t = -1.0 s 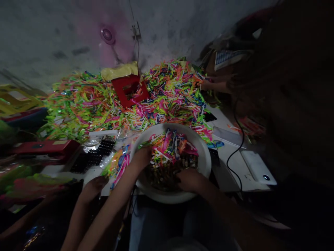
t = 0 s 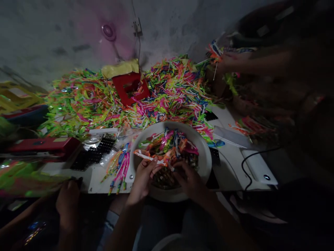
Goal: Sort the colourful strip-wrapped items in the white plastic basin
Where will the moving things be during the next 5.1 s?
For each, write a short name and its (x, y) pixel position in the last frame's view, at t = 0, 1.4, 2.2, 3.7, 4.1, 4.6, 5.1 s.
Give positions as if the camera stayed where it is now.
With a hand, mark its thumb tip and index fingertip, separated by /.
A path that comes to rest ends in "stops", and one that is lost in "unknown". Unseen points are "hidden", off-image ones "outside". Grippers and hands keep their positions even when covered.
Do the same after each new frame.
green and white strip-wrapped item: hidden hidden hidden hidden (143, 149) (157, 177) (153, 165)
left hand: (159, 159)/(157, 158) (137, 172)/(133, 175) (101, 178)/(91, 182) unknown
right hand: (174, 174)/(173, 168) (174, 175)/(176, 172) (174, 176)/(176, 173) (174, 182)/(173, 182) (168, 175)/(165, 170) (167, 177)/(168, 175) (169, 170)/(167, 166)

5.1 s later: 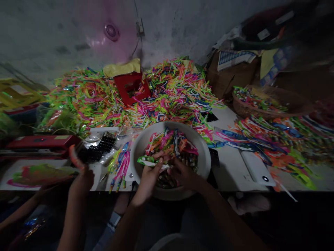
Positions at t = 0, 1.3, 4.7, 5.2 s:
right hand: (169, 169)/(167, 165) (170, 171)/(172, 170) (167, 186)/(168, 185) (166, 184)/(168, 177)

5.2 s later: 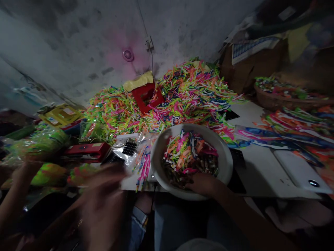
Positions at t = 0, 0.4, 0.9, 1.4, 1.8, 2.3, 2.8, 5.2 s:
pink and white strip-wrapped item: (190, 172) (185, 171) (179, 170) (179, 164) (170, 160) (170, 160) (172, 160) (146, 166)
right hand: (186, 185)/(187, 178) (192, 184)/(187, 181) (196, 163)/(191, 157) (190, 165)/(191, 169) (192, 167)/(196, 165) (188, 172)/(190, 169) (191, 168)/(188, 165) unknown

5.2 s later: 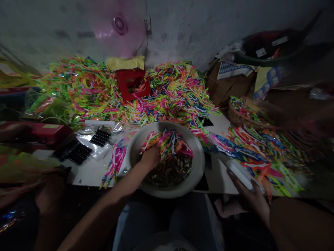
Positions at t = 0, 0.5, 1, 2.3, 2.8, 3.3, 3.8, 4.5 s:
orange and white strip-wrapped item: hidden (161, 153) (158, 162) (150, 156) (150, 156) (151, 157) (153, 158) hidden
left hand: (162, 156)/(162, 152) (162, 153)/(165, 152) (155, 161)/(155, 157) (158, 157)/(158, 155) (118, 158)/(119, 156) (111, 169)/(109, 168) (164, 163)/(164, 166) (136, 149)/(136, 144)

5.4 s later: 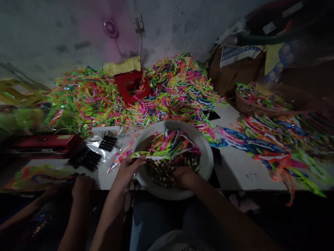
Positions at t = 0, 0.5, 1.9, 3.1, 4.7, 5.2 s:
lime green and white strip-wrapped item: (148, 155) (154, 159) (155, 160) (121, 154) hidden hidden
left hand: (144, 158)/(145, 156) (151, 154)/(155, 152) (164, 164)/(167, 160) (162, 153)/(163, 151) (126, 178)/(124, 177) (125, 178)/(122, 178)
right hand: (180, 183)/(177, 181) (176, 161)/(180, 160) (172, 170)/(173, 173) unknown

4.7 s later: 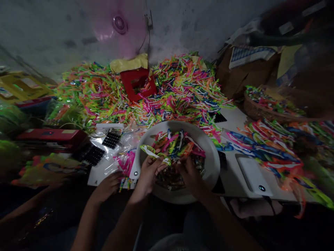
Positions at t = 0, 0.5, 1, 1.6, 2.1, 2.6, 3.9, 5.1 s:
yellow-green and white strip-wrapped item: (156, 155) (157, 157) (159, 158) (131, 161) (105, 173) stops
pink and white strip-wrapped item: hidden hidden hidden hidden hidden (167, 139) (156, 156) (159, 157)
left hand: (129, 178)/(127, 176) (128, 177)/(125, 177) (165, 161)/(165, 155) (136, 156)/(136, 149) (150, 148)/(151, 144) (167, 148)/(167, 144) (111, 188)/(105, 183) (164, 161)/(164, 156)
right hand: (178, 164)/(178, 164) (173, 169)/(176, 168) (172, 169)/(172, 171) (169, 183)/(168, 172) (166, 177)/(166, 176) (175, 159)/(179, 149) (175, 164)/(175, 163) (173, 170)/(172, 173)

